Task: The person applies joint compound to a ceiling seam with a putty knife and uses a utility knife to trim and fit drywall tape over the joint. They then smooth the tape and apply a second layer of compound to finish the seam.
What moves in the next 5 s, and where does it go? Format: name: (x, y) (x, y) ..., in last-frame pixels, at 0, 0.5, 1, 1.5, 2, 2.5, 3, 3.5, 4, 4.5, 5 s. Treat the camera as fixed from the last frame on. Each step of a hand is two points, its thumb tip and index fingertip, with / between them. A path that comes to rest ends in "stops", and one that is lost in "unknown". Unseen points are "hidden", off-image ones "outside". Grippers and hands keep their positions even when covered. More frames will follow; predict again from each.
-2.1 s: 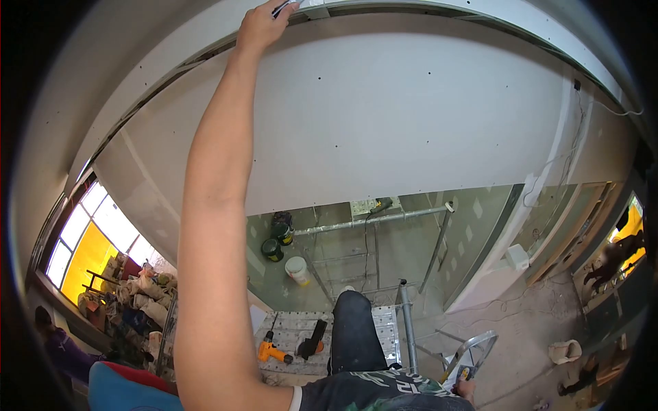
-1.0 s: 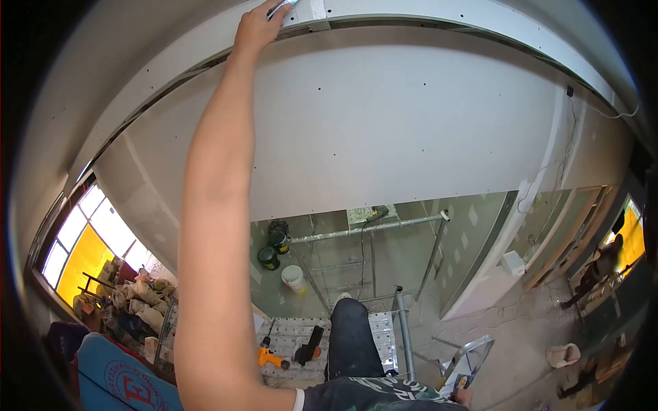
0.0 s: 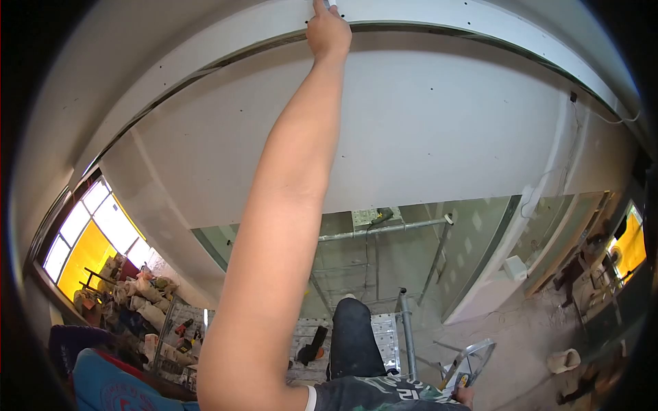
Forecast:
silver utility knife: (330, 6) (340, 16) (314, 23) (409, 305) (424, 338) (404, 333) (400, 182) (344, 56) stops
putty knife with yellow and black handle: (461, 382) (458, 394) (460, 396) (459, 376) (412, 346) (398, 321) (336, 310) (335, 305) (336, 301) stops
left hand: (334, 9)/outside (338, 6)/outside (325, 17)/(311, 6) (417, 303)/(417, 298) (420, 357)/(406, 364) (398, 328)/(399, 341) (343, 317)/(344, 320) (342, 311)/(336, 314) (342, 307)/(336, 309) stops
right hand: (459, 384)/(458, 390) (453, 393)/(453, 401) (459, 391)/(452, 404) (454, 382)/(458, 379) (414, 337)/(418, 340) (402, 327)/(396, 329) (396, 187)/(397, 174) (337, 63)/(347, 49) (336, 55)/(341, 38) stops

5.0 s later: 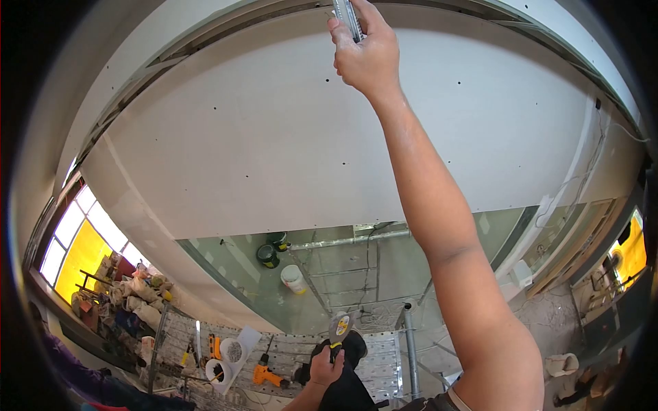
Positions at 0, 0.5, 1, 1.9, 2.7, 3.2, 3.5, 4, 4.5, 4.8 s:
silver utility knife: (349, 20) (347, 18) (345, 17) (321, 15) (290, 14) (314, 11) (314, 16) (308, 17) (292, 50) (339, 31)
putty knife with yellow and black handle: (336, 343) (337, 343) (337, 342) (345, 336) (341, 332) (344, 333) (340, 333) (342, 330) (351, 331) (353, 330)
left hand: (343, 351)/(336, 354) (344, 351)/(336, 354) (345, 350)/(337, 354) (353, 347)/(345, 345) (346, 341)/(338, 341) (349, 343)/(341, 337) (346, 342)/(338, 336) (346, 339)/(339, 333) (356, 340)/(346, 336) (357, 340)/(346, 337)

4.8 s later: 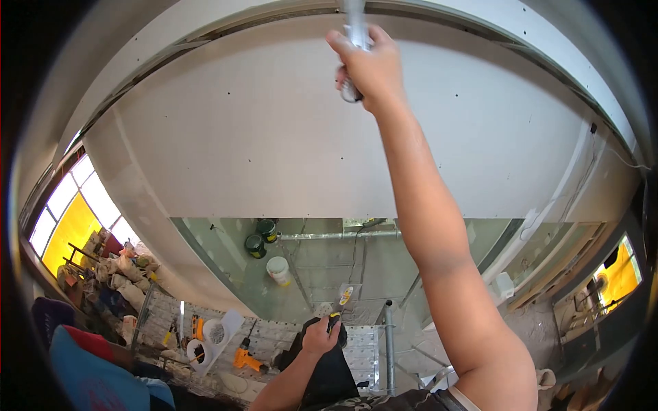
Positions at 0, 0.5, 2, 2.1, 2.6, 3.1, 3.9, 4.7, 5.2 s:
silver utility knife: (356, 43) outside (405, 191) (407, 123) outside outside outside outside outside
right hand: (333, 32)/(349, 31) outside (396, 197)/(406, 187) (394, 126)/(399, 118) outside outside outside outside (388, 2)/outside

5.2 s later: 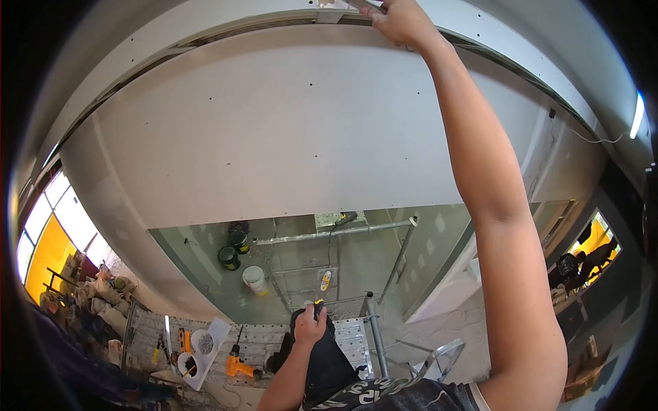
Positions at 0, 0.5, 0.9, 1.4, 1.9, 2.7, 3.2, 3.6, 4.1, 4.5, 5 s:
silver utility knife: (370, 7) (358, 13) (352, 22) (362, 45) (358, 27) outside outside outside outside stops
right hand: (368, 19)/(361, 10) outside (354, 14)/(344, 2) (357, 48)/(349, 37) outside outside outside outside outside outside outside

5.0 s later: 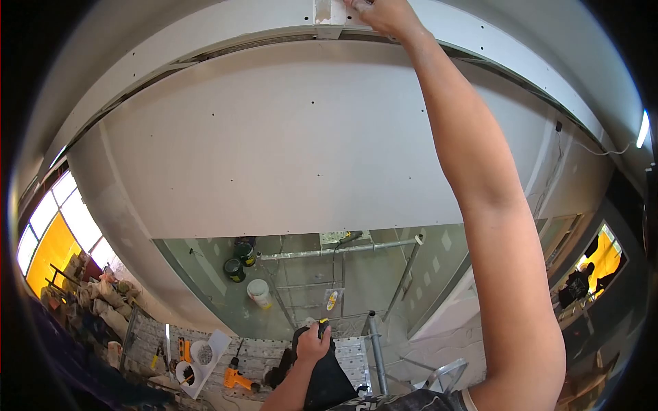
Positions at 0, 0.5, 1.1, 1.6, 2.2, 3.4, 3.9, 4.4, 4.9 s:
silver utility knife: (364, 3) (365, 7) (368, 7) (370, 7) (358, 16) (364, 11) (354, 29) (364, 14) (352, 29)
right hand: outside outside (351, 2)/outside (351, 2)/outside (344, 4)/outside (351, 7)/outside (346, 16)/(343, 6) (354, 11)/(352, 4) (348, 34)/(345, 25)

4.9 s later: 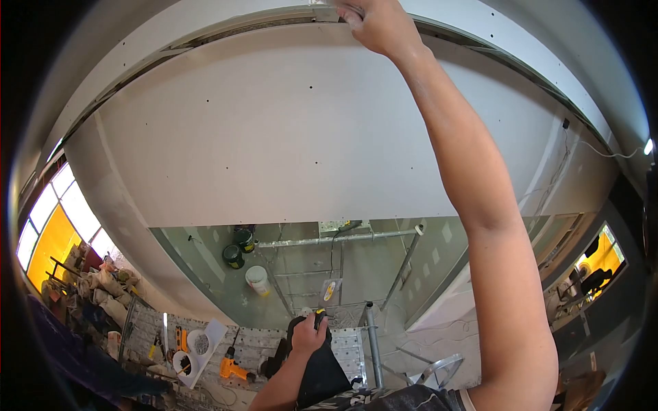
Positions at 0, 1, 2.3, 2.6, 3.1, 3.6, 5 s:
silver utility knife: (351, 8) hidden outside outside outside outside (358, 4)
right hand: (346, 13)/(344, 4) outside outside outside outside outside outside

